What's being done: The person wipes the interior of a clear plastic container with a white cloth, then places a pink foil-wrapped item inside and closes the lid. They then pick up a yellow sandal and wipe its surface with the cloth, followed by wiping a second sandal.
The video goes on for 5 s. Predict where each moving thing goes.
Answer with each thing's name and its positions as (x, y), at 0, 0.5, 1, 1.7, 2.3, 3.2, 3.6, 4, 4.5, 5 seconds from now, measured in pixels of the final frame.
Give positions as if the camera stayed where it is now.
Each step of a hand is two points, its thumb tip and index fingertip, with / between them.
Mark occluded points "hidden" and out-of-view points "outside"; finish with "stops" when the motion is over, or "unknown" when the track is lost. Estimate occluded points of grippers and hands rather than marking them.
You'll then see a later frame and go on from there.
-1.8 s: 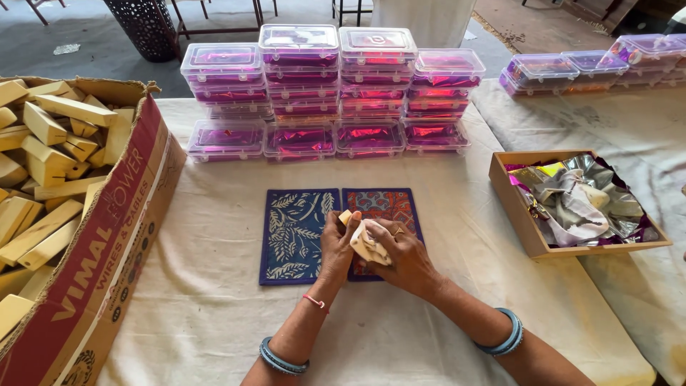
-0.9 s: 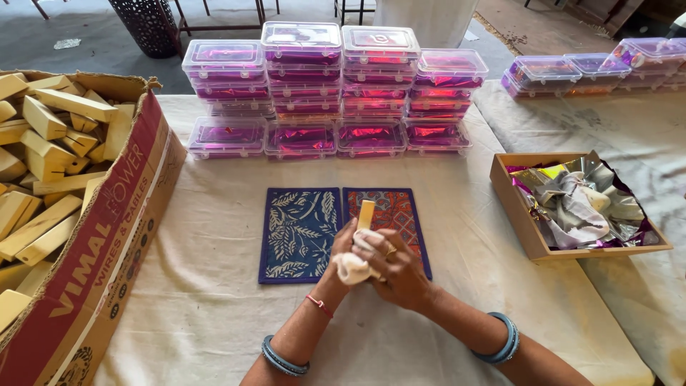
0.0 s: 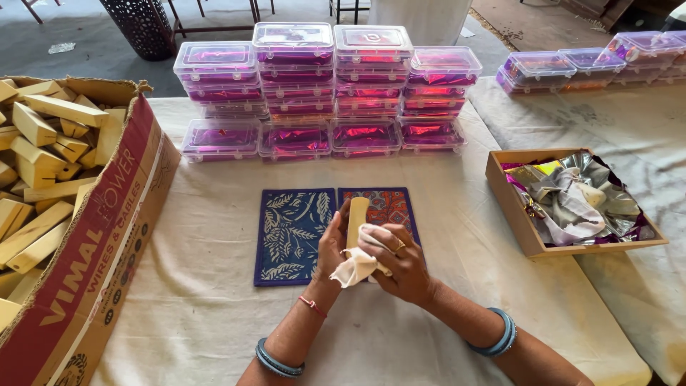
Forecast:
yellow wooden block: (356, 227) (370, 241) (366, 236) (374, 239) (365, 230) (371, 241) (373, 244) (377, 233) (367, 225) (376, 238)
white wiping cloth: (359, 261) (375, 227) (367, 235) (409, 210) (350, 275) (382, 223) (389, 231) (401, 217) (365, 247) (383, 222)
left hand: (335, 214)/(353, 198) (351, 217)/(374, 211) (346, 221)/(370, 220) (366, 226)/(380, 231) (337, 214)/(366, 202) (344, 220)/(375, 217) (364, 232)/(373, 220) (371, 230)/(372, 219) (341, 221)/(363, 206) (367, 227)/(377, 215)
right hand: (364, 269)/(356, 244) (379, 236)/(380, 208) (375, 247)/(368, 220) (409, 210)/(406, 200) (359, 282)/(349, 257) (381, 238)/(381, 211) (379, 237)/(386, 210) (397, 219)/(400, 204) (376, 255)/(361, 227) (389, 232)/(384, 203)

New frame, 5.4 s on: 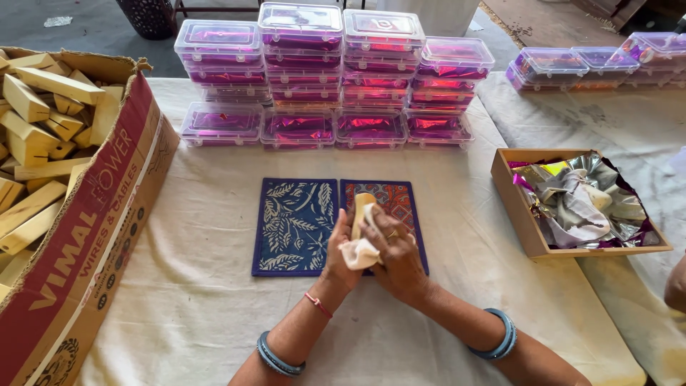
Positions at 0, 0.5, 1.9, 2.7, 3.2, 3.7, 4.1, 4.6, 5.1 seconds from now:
yellow wooden block: (362, 221) (367, 230) (372, 242) (358, 224) (374, 245) (370, 222) (376, 224) (348, 210) (377, 230)
white wiping cloth: (362, 246) (390, 239) (374, 234) (356, 263) (386, 221) (369, 237) (403, 191) (354, 248) (375, 218)
left hand: (340, 211)/(367, 201) (361, 215)/(363, 194) (350, 209)/(383, 209) (348, 208)/(363, 209) (370, 223)/(381, 217) (348, 207)/(377, 212) (388, 202)/(388, 211) (333, 192)/(341, 186) (371, 204)/(383, 200)
right hand: (376, 254)/(364, 220) (388, 247)/(383, 221) (376, 244)/(374, 214) (371, 265)/(362, 235) (387, 231)/(389, 206) (371, 249)/(369, 222) (399, 186)/(392, 181) (361, 254)/(359, 222) (376, 222)/(384, 197)

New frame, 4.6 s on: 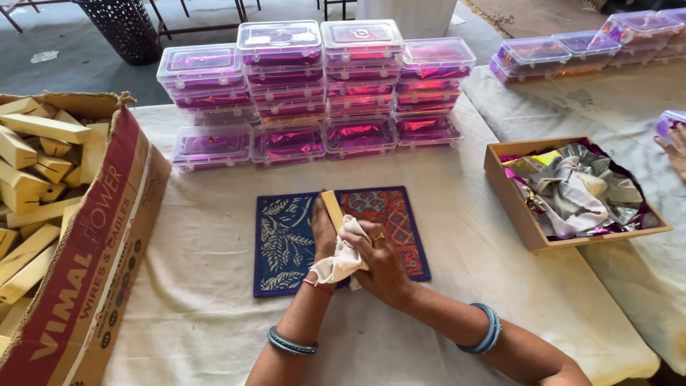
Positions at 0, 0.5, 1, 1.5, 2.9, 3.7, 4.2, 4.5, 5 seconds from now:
yellow wooden block: (337, 217) (367, 235) (364, 224) (349, 217) (360, 237) (357, 226) (370, 243) (359, 235) (330, 220)
white wiping cloth: (343, 256) (362, 223) (382, 203) (343, 248) (369, 217) (339, 257) (382, 203) (372, 214) (332, 262)
left hand: (320, 200)/(328, 194) (358, 209)/(371, 204) (368, 209)/(374, 201) (331, 198)/(353, 201) (356, 206)/(369, 207) (346, 201)/(361, 210) (371, 212)/(384, 219) (348, 203)/(357, 190) (307, 199)/(318, 194)
right hand: (351, 261)/(345, 230) (363, 228)/(368, 202) (385, 205)/(383, 186) (353, 253)/(338, 228) (376, 219)/(375, 196) (343, 259)/(340, 233) (381, 203)/(381, 191) (373, 218)/(371, 209) (338, 264)/(330, 229)

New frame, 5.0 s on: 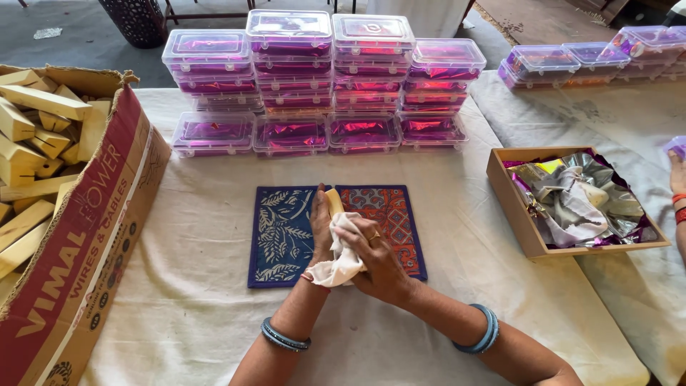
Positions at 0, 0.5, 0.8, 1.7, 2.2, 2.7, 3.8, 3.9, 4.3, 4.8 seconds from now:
yellow wooden block: (338, 216) (353, 215) (363, 217) (360, 214) (368, 226) (347, 210) (382, 214) (383, 211) (368, 208) (347, 205)
white wiping cloth: (340, 257) (356, 248) (370, 218) (364, 222) (383, 203) (358, 239) (404, 195) (412, 190) (387, 203) (362, 237)
left hand: (316, 193)/(326, 188) (347, 196)/(355, 199) (353, 199)/(371, 199) (351, 200)/(367, 198) (364, 204)/(378, 207) (332, 195)/(348, 196) (392, 223)/(385, 209) (392, 220)/(385, 205) (358, 200)/(372, 197) (334, 191)/(346, 190)
right hand: (345, 260)/(340, 224) (347, 262)/(347, 229) (372, 221)/(373, 190) (362, 230)/(368, 200) (379, 213)/(384, 185) (368, 241)/(360, 211) (388, 195)/(389, 187) (397, 188)/(398, 183) (389, 205)/(388, 181) (359, 244)/(358, 218)

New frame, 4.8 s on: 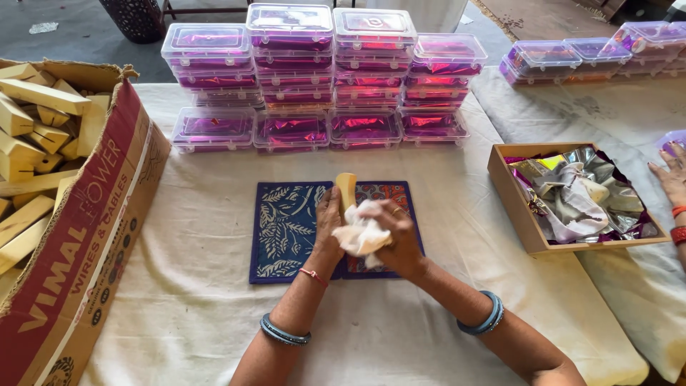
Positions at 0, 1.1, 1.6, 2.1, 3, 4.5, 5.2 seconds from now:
yellow wooden block: (347, 202) (347, 205) (368, 194) (369, 189) (376, 200) (333, 178) (336, 196)
white wiping cloth: (362, 234) (356, 243) (396, 202) (386, 204) (397, 197) (422, 185) (418, 188)
left hand: (334, 187)/(346, 187) (341, 194)/(336, 178) (351, 197)/(347, 183) (355, 194)/(360, 187) (367, 204)/(374, 199) (336, 187)/(322, 167) (312, 201)/(318, 181)
right hand: (360, 241)/(359, 214) (351, 245)/(351, 214) (396, 202)/(399, 176) (390, 208)/(396, 171) (390, 200)/(396, 168) (419, 184)/(424, 173) (415, 182)/(421, 173)

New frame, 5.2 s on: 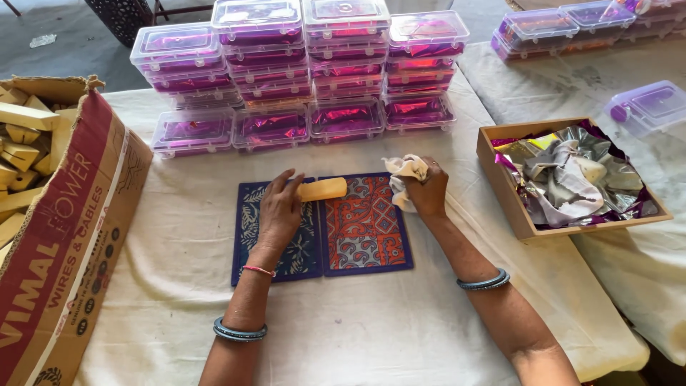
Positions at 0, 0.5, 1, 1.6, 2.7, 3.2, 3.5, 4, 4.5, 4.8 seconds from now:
white wiping cloth: (405, 176) (389, 182) (373, 187) (377, 188) (395, 193) (394, 198) (392, 200) (413, 178) (382, 228) (354, 227)
yellow wooden block: hidden hidden hidden hidden hidden hidden hidden (324, 233) (361, 225) (343, 222)
left hand: (298, 196)/(302, 176) (296, 203)/(287, 177) (297, 203)/(288, 176) (301, 198)/(292, 172) unknown
right hand: (401, 170)/(407, 160) (389, 183)/(389, 168) (383, 197)/(383, 176) (387, 195)/(380, 172) (403, 203)/(397, 172) (403, 210)/(393, 176) (398, 210)/(394, 172) (422, 182)/(416, 155) (382, 241)/(365, 217) (358, 242)/(338, 222)

